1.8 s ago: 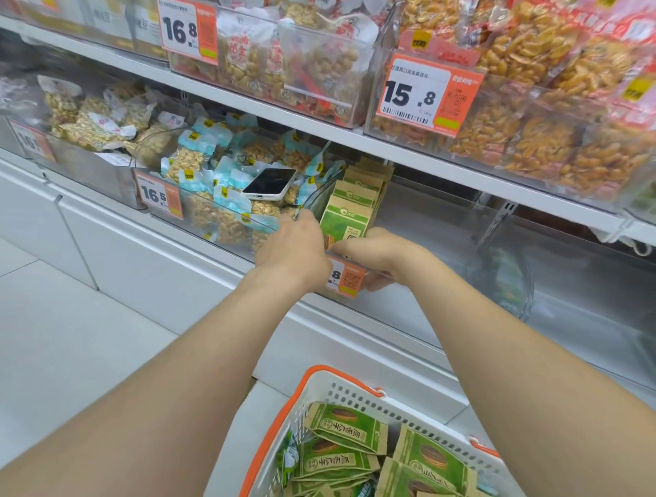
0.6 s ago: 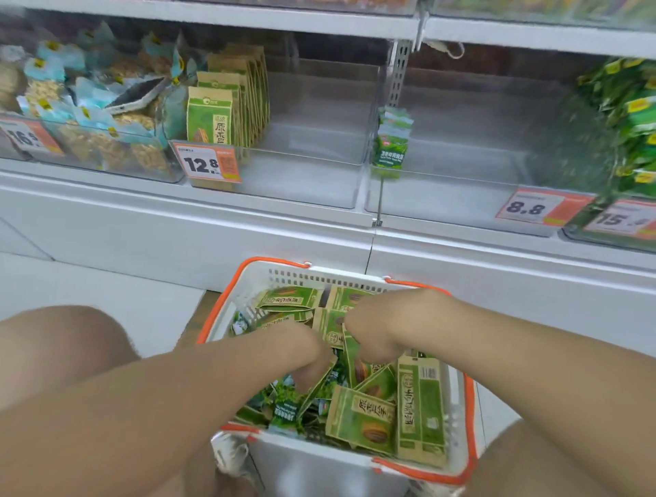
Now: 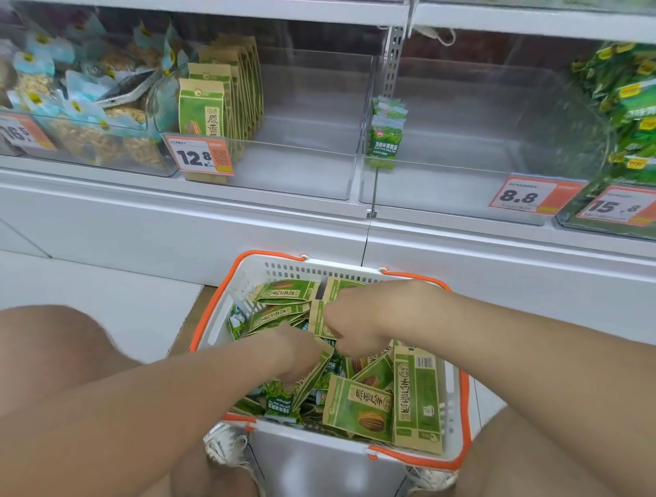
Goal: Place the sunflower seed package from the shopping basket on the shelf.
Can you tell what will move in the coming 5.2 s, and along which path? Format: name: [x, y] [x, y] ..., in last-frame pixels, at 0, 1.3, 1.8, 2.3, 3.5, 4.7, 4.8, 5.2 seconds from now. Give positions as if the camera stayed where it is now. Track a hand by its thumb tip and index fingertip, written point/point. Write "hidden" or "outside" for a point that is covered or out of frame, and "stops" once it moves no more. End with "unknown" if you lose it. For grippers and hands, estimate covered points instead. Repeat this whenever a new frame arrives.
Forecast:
small green pea snack packet: hidden [389, 134] [391, 137] [385, 146] stops
small green pea snack packet: hidden hidden hidden hidden hidden [346, 231] [346, 219] [351, 208]
left hand: [294, 380]/[293, 368] [376, 168]/[367, 160] [375, 139]/[368, 110] [368, 142]/[362, 125] [277, 336]/[290, 339] [329, 201]/[330, 225] [329, 186]/[330, 204] [339, 164]/[340, 181]
right hand: [346, 331]/[363, 340] [382, 137]/[401, 114] [384, 151]/[406, 146] [379, 164]/[405, 141] [326, 324]/[338, 323] [345, 253]/[353, 238] [342, 237]/[346, 231] [347, 189]/[346, 205]

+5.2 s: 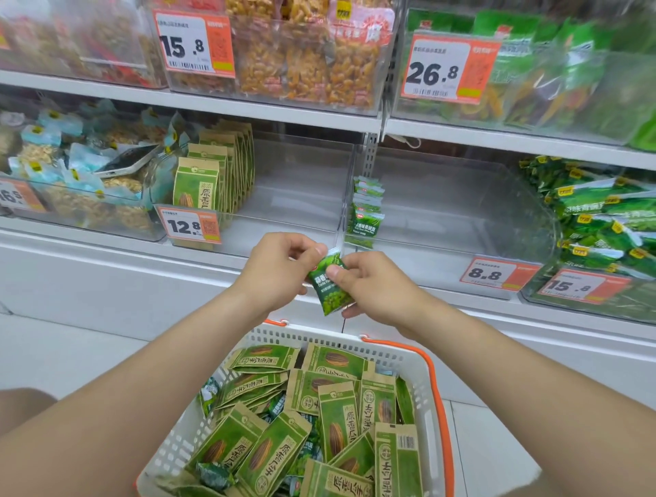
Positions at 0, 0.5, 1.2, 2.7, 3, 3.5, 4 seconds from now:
small green pea snack packet: [331, 283] [377, 208] [360, 227] hidden [364, 231] stops
left hand: [320, 244]/[321, 259] [328, 243]/[332, 219] [333, 235]/[332, 223] [297, 279]/[296, 276] [241, 344]/[241, 343] [203, 395]/[215, 390] [217, 377]/[225, 379]
right hand: [328, 266]/[326, 280] [374, 204]/[395, 222] [366, 238]/[375, 226] [324, 230]/[332, 239] [288, 364]/[299, 367] [272, 362]/[271, 369] [279, 359]/[279, 365]

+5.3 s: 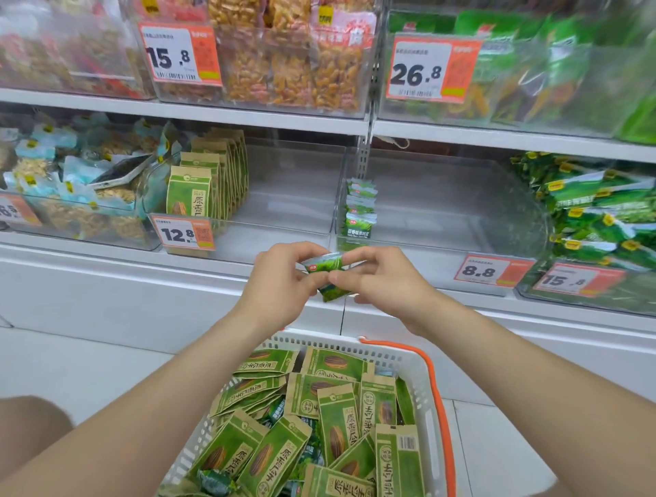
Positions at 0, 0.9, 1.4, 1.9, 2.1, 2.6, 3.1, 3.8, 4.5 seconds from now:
small green pea snack packet: [328, 275] [366, 226] [355, 239] [352, 244] [352, 244] [352, 244] [352, 244] [352, 244] hidden
small green pea snack packet: [215, 482] [215, 482] [215, 482] [215, 482] [215, 482] [215, 482] [219, 486] [310, 322] [329, 249]
left hand: [330, 276]/[336, 258] [319, 258]/[339, 230] [312, 252]/[342, 226] [318, 262]/[339, 234] [291, 263]/[306, 256] [235, 441]/[230, 447] [217, 470]/[230, 458] [297, 320]/[309, 317] [319, 224]/[319, 235]
right hand: [331, 275]/[337, 264] [363, 229]/[375, 222] [353, 249]/[369, 232] [360, 216]/[358, 217] [320, 287]/[326, 289] [287, 412]/[299, 414] [274, 407]/[285, 412] [315, 353]/[310, 311] [322, 245]/[329, 241]

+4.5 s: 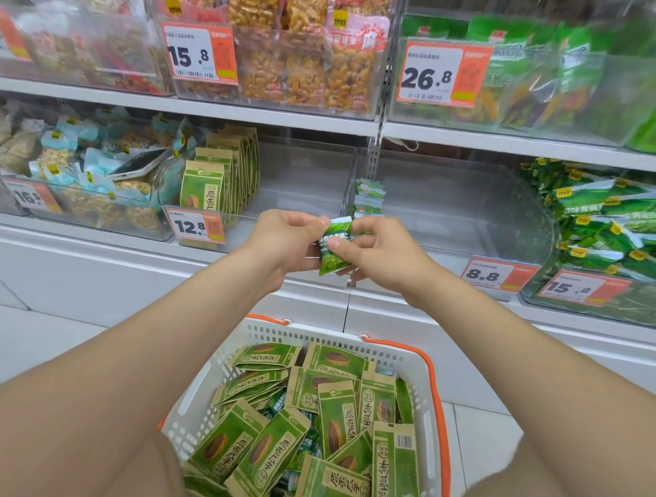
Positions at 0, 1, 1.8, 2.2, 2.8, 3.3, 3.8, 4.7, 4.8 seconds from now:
small green pea snack packet: [335, 246] [358, 248] [364, 249] stops
green and tan sunflower seed package: [334, 481] [334, 481] [334, 481] [334, 481] outside [341, 414] [317, 304] [290, 302] [287, 301]
left hand: [326, 222]/[326, 232] [334, 235]/[333, 221] [337, 232]/[334, 207] [350, 359]/[351, 353] [311, 471]/[319, 463] [335, 360]/[341, 366] [295, 260]/[304, 278] [288, 250]/[302, 264] [286, 249]/[299, 261]
right hand: [328, 242]/[335, 239] [359, 258]/[373, 237] [370, 221]/[371, 224] [379, 388]/[385, 386] [396, 429]/[402, 422] [347, 406]/[363, 388] [310, 277]/[320, 292] [307, 259]/[318, 284] [302, 260]/[320, 285]

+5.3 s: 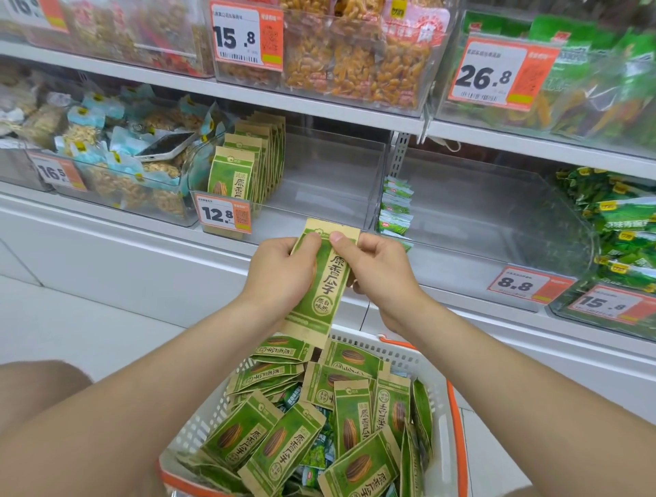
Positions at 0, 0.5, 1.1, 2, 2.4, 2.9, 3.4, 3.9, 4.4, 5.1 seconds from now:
green and tan sunflower seed package: [320, 282] [311, 239] [250, 148] [221, 164] [216, 168] [215, 177] stops
green and tan sunflower seed package: [360, 468] [360, 468] [360, 468] [360, 468] [360, 468] [360, 468] [360, 468] [356, 483] [345, 452] [327, 296]
left hand: [317, 231]/[318, 268] [329, 275]/[313, 259] [218, 246]/[200, 195] [213, 219]/[207, 190] [211, 217]/[209, 194] [215, 213]/[211, 186] [303, 329]/[292, 327] [329, 417]/[317, 409] [320, 409]/[317, 398] [339, 297]/[327, 302]
right hand: [336, 236]/[338, 261] [333, 216]/[319, 238] [260, 157]/[267, 140] [216, 184]/[235, 178] [218, 196]/[224, 191] [243, 181]/[253, 191] [337, 354]/[339, 350] [377, 460]/[356, 446] [343, 449]/[341, 437] [354, 269]/[354, 272]

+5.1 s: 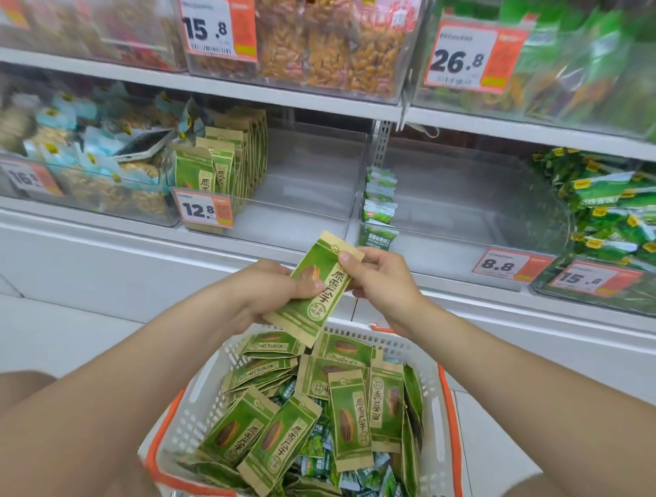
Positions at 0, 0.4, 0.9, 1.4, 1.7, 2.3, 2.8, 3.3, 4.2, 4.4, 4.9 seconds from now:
green and tan sunflower seed package: [195, 175] [195, 175] [192, 159] [195, 161] hidden hidden hidden hidden hidden hidden hidden
green and tan sunflower seed package: [315, 287] [298, 271] [252, 187] [188, 145] [196, 168] [182, 160] [183, 164] [198, 168] stops
left hand: [327, 287]/[315, 293] [280, 224]/[305, 248] [202, 183]/[211, 200] [177, 198]/[178, 176] [165, 183]/[168, 168] [176, 180]/[154, 166] [167, 180]/[150, 164] [203, 187]/[201, 136] [205, 188]/[177, 137] [188, 179]/[185, 147] [289, 331]/[287, 322]
right hand: [340, 259]/[340, 262] [318, 240]/[314, 249] [276, 190]/[281, 179] [217, 155]/[221, 143] [209, 180]/[224, 171] [171, 182]/[222, 163] [195, 178]/[196, 149] [233, 184]/[217, 167] [239, 185]/[222, 174] [249, 184]/[239, 174] [316, 342]/[315, 343]

